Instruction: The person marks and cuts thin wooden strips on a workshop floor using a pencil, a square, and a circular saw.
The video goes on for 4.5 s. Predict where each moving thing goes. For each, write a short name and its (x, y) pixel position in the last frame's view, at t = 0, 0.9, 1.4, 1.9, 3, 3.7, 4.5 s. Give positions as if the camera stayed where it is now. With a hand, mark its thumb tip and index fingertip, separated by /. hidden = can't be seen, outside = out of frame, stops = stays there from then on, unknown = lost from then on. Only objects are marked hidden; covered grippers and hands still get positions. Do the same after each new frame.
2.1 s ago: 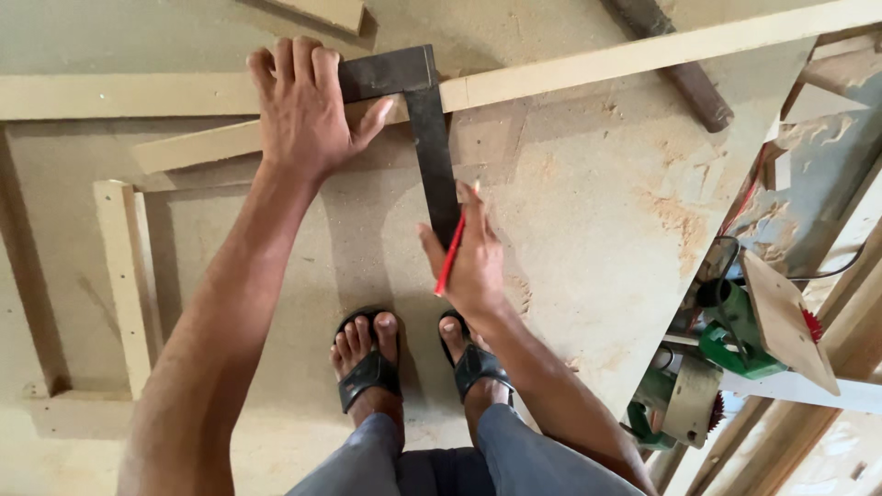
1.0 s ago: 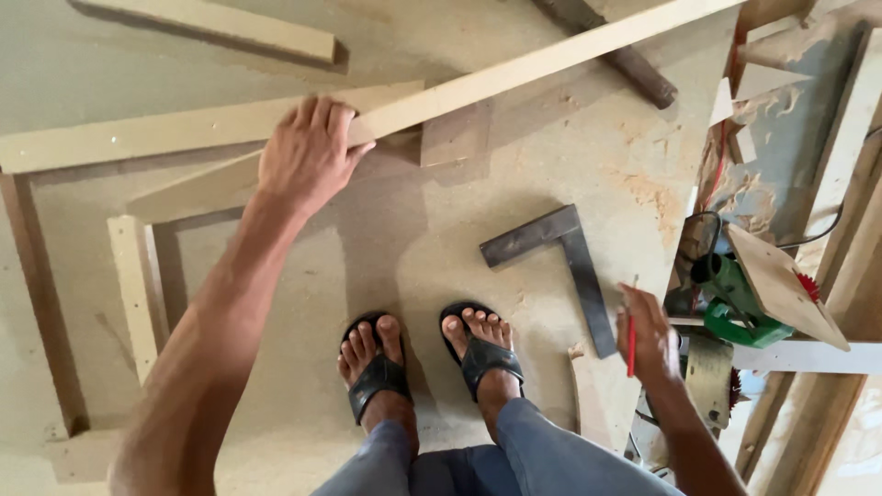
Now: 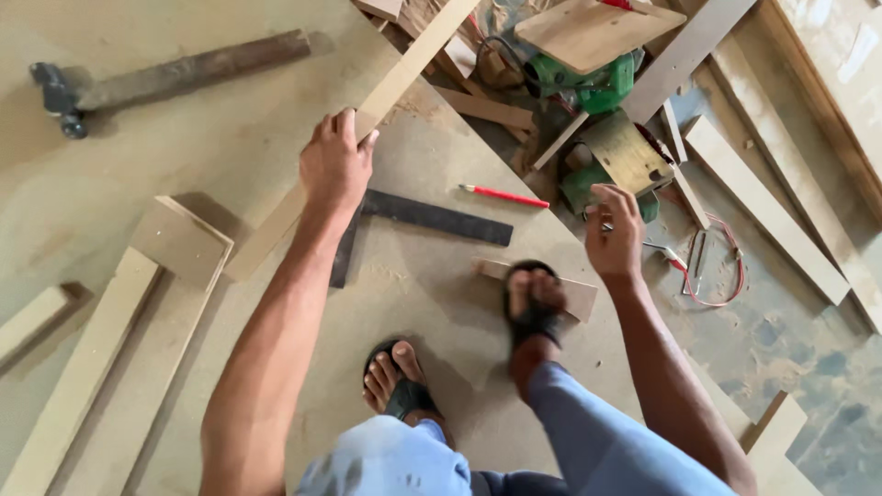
green circular saw with metal base: (615, 165) (612, 208) (730, 173) (593, 61) (585, 62) (588, 64) (573, 37)
thin pale wooden strip: (361, 124) (417, 103) (413, 87) (414, 87) (403, 115) (401, 116) (408, 93)
left hand: (375, 134)/(351, 116) (430, 109)/(413, 85) (427, 99)/(409, 73) (444, 85)/(428, 62) (459, 83)/(442, 42) (461, 80)/(445, 46) (446, 73)/(434, 47)
right hand: (597, 203)/(594, 182) (642, 230)/(633, 224) (778, 177)/(765, 175) (622, 64)/(609, 67) (603, 57)/(596, 68) (606, 57)/(597, 65) (589, 39)/(582, 31)

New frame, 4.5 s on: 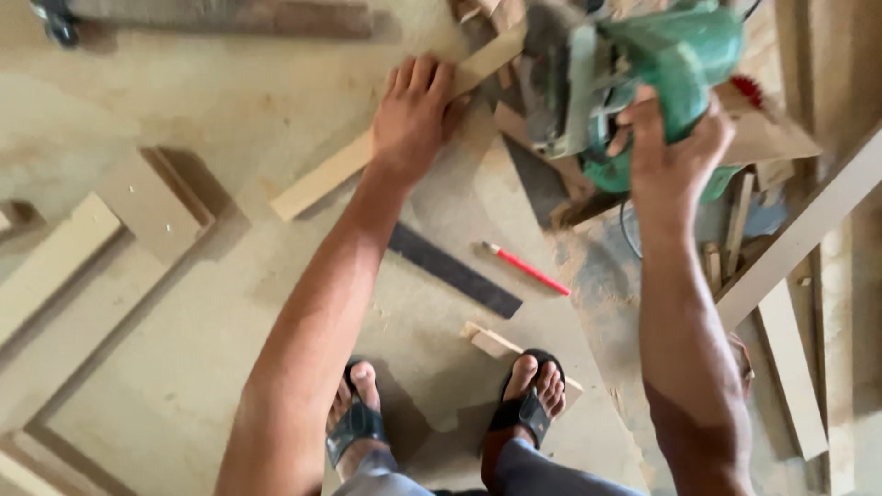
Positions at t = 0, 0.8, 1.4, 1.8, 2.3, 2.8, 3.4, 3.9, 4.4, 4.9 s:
green circular saw with metal base: (627, 85) (612, 55) (594, 62) (594, 51) (599, 46) (591, 37) (669, 111) (666, 142) (617, 149) (367, 176)
thin pale wooden strip: (413, 121) (404, 94) (392, 105) (384, 100) (386, 101) (376, 113) (355, 115) (347, 107) (305, 104) (10, 475)
left hand: (464, 101)/(451, 69) (440, 93)/(422, 64) (435, 97)/(418, 66) (436, 91)/(418, 59) (438, 91)/(419, 60) (436, 93)/(417, 67) (427, 92)/(408, 54) (423, 87)/(407, 46) (363, 74)/(345, 42) (76, 381)/(11, 366)
right hand: (648, 93)/(641, 79) (621, 65)/(616, 66) (610, 75)/(600, 76) (617, 65)/(606, 67) (622, 58)/(610, 60) (616, 44)/(602, 50) (721, 108)/(700, 99) (708, 141)/(688, 134) (700, 161)/(663, 159) (472, 147)/(444, 144)

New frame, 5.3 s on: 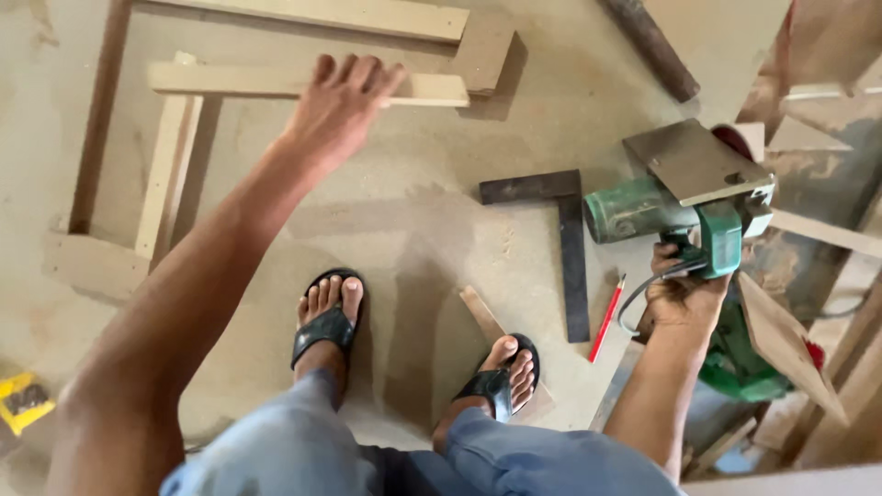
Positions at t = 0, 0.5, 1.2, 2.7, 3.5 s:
green circular saw with metal base: (689, 200) (693, 196) (640, 180) (575, 147) (575, 147)
thin pale wooden strip: (309, 84) (317, 67) (320, 73) (312, 78) (321, 81)
left hand: (367, 103)/(400, 70) (359, 88)/(390, 50) (366, 89)/(386, 52) (381, 92)/(389, 66) (384, 100)/(392, 65)
right hand: (729, 247)/(700, 235) (709, 241)/(687, 242) (644, 257)/(645, 254) (426, 95)/(418, 70) (441, 95)/(437, 69)

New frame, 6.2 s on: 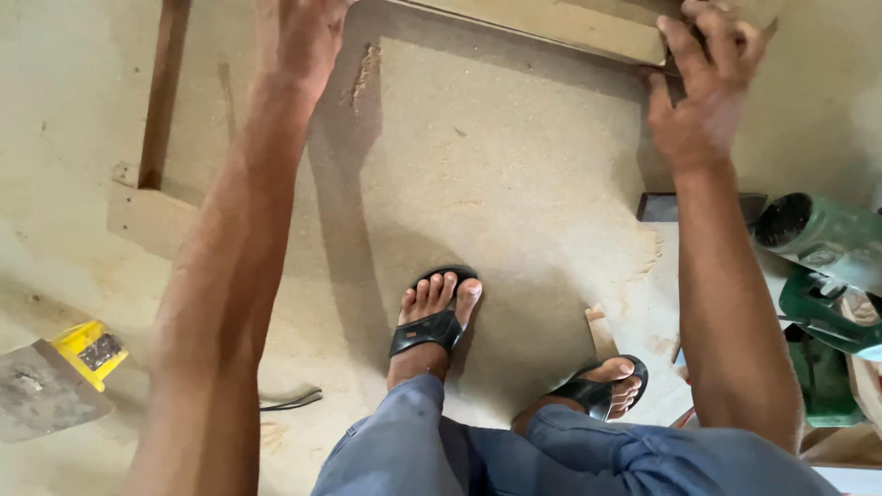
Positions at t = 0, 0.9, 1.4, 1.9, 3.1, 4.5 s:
thin pale wooden strip: (531, 14) (578, 48) hidden hidden (526, 12) (523, 5)
left hand: outside outside outside outside outside (480, 34)/(519, 14)
right hand: (657, 83)/(662, 36) (657, 85)/(670, 62) (678, 90)/(669, 89) (668, 89)/(667, 79) (672, 80)/(695, 27) (670, 70)/(687, 24)

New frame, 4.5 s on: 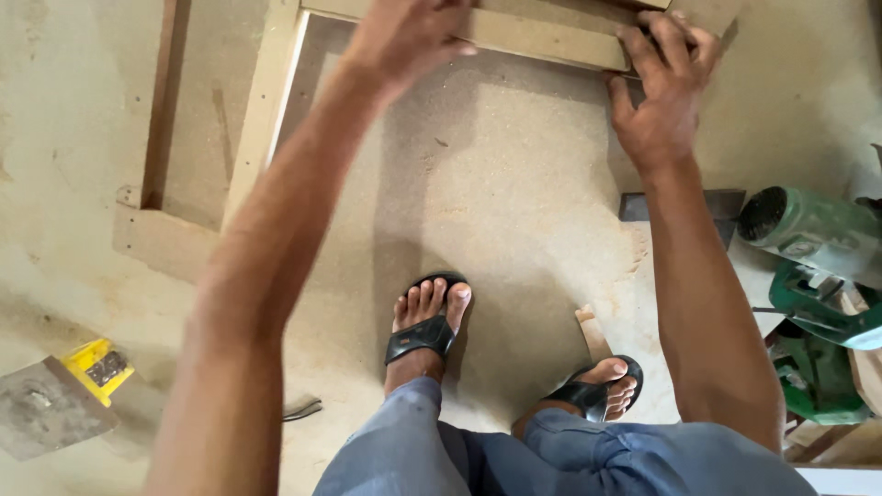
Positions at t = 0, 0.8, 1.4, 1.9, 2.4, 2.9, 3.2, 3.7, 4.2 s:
thin pale wooden strip: (475, 28) (465, 26) (458, 26) (463, 23) (469, 27) (450, 20) (450, 20) (446, 0) (457, 5)
left hand: (440, 55)/(473, 35) (323, 20)/outside (306, 12)/outside (315, 18)/(308, 4) (306, 21)/(311, 18) (314, 60)/(265, 0) (316, 40)/outside (310, 40)/outside (309, 44)/outside
right hand: (614, 80)/(623, 38) (613, 86)/(614, 42) (606, 84)/(610, 37) (609, 80)/(612, 39) (606, 81)/(613, 41) (621, 67)/outside (471, 2)/outside (326, 29)/outside (321, 25)/outside

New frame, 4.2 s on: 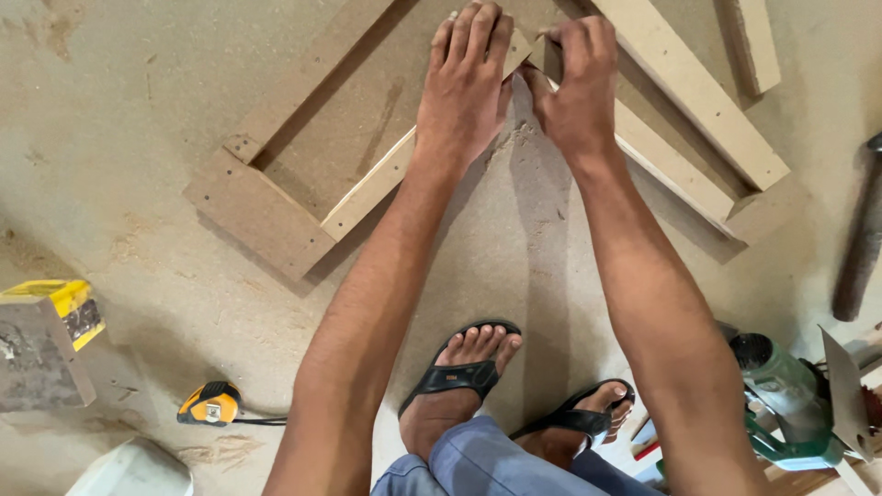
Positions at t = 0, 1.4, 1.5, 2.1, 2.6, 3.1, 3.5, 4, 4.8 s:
thin pale wooden strip: (634, 131) (670, 160) (670, 156) (635, 150) (633, 137) (625, 143) stops
left hand: (506, 80)/(503, 13) (505, 88)/(499, 24) (504, 96)/(501, 28) (519, 93)/(520, 35) (514, 81)/(508, 19) (510, 82)/(512, 15) stops
right hand: (522, 69)/(546, 39) (611, 108)/(632, 119) (613, 95)/(644, 120) (547, 58)/(577, 52) (542, 71)/(578, 35) (534, 86)/(559, 52) stops

